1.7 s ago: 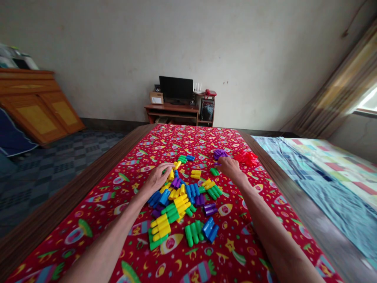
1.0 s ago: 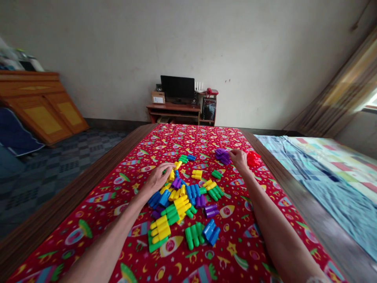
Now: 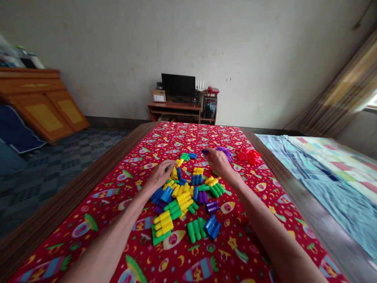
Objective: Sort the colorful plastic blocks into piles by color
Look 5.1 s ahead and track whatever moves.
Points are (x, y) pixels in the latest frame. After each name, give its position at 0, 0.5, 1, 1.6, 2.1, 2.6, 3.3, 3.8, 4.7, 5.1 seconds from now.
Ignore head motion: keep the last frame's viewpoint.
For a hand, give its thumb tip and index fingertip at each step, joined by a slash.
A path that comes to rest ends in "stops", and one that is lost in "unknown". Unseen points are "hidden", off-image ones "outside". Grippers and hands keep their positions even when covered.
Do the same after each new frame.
purple plastic block: (206, 153) (222, 157) (219, 164) (219, 164) (219, 164) (219, 164) hidden hidden hidden hidden
purple plastic block: (203, 197) (203, 197) (201, 192) (220, 156) hidden hidden hidden hidden hidden hidden
purple plastic block: (213, 207) (213, 207) (213, 207) (213, 207) (213, 207) (213, 178) (220, 166) (223, 159) stops
blue plastic block: (193, 156) (193, 156) (193, 156) (193, 156) (193, 156) (193, 156) (193, 156) (193, 156) (194, 169) (194, 175)
yellow plastic block: (199, 171) (199, 171) (199, 171) (199, 171) (199, 171) (199, 171) (199, 171) (199, 171) (198, 172) (204, 176)
left hand: (174, 164)/(176, 167) (173, 165)/(176, 167) (173, 165)/(177, 167) (173, 164)/(177, 167) (173, 164)/(177, 167) (173, 165)/(177, 167) (173, 164)/(177, 167) (173, 164)/(177, 167) (172, 163)/(176, 160) (182, 169)/(189, 169)
right hand: (205, 156)/(203, 155) (222, 155)/(225, 153) (201, 198)/(201, 195) (220, 156)/(219, 156) (219, 162)/(220, 165) (213, 183)/(209, 176) unknown

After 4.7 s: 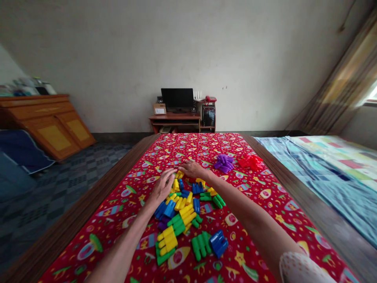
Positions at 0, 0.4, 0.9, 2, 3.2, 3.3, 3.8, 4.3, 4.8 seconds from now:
green plastic block: hidden hidden hidden (225, 189) (270, 185) stops
green plastic block: (219, 201) (219, 201) (219, 201) (219, 201) (221, 218) (220, 213) (260, 179) (272, 185) (272, 185)
green plastic block: (206, 197) (207, 197) (213, 202) (213, 202) (213, 202) (213, 202) (213, 202) (213, 202) (238, 186)
blue plastic block: (195, 177) (196, 187) (215, 194) stops
yellow plastic block: (201, 182) (207, 186) (216, 192) (226, 194) stops
yellow plastic block: (212, 191) (218, 195) (226, 199) (230, 199) stops
left hand: (174, 175)/(178, 171) (184, 180)/(191, 180) (188, 179)/(192, 176) (184, 184)/(187, 186) stops
right hand: (178, 169)/(179, 168) (200, 184)/(196, 181) (220, 190)/(216, 181) (227, 191)/(222, 184) (220, 226)/(218, 211) (220, 221)/(215, 208) (260, 176)/(264, 185) (229, 189)/(226, 193) (213, 204)/(210, 202)

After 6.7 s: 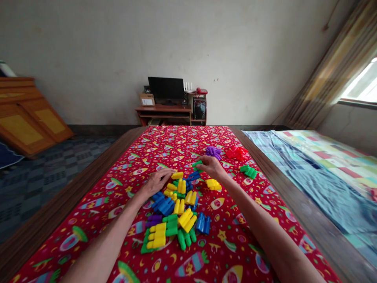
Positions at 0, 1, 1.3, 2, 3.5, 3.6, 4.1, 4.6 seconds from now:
green plastic block: (197, 166) (249, 168) (248, 169) (248, 169) hidden hidden hidden hidden
green plastic block: (176, 183) (176, 183) (176, 183) (199, 163) (246, 172) stops
green plastic block: (180, 196) (180, 196) (180, 196) (180, 196) (199, 170) (209, 166) (255, 168) (253, 171)
left hand: (171, 173)/(176, 175) (176, 172)/(178, 168) (173, 170)/(174, 167) stops
right hand: (197, 167)/(195, 165) (249, 163)/(249, 165) (219, 160)/(216, 164) (202, 166)/(200, 166) (201, 173)/(196, 172) (211, 167)/(205, 167) (259, 167)/(256, 170) (260, 168)/(260, 170)

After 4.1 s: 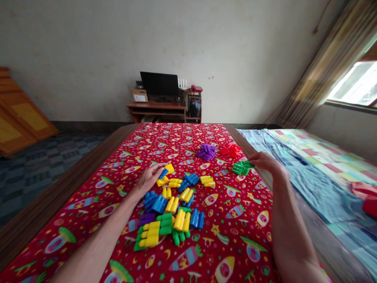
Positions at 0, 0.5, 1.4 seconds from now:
green plastic block: (165, 224) (165, 224) (165, 215)
right hand: (252, 164)/(248, 166) (252, 164)/(252, 166) (166, 220)/(159, 220)

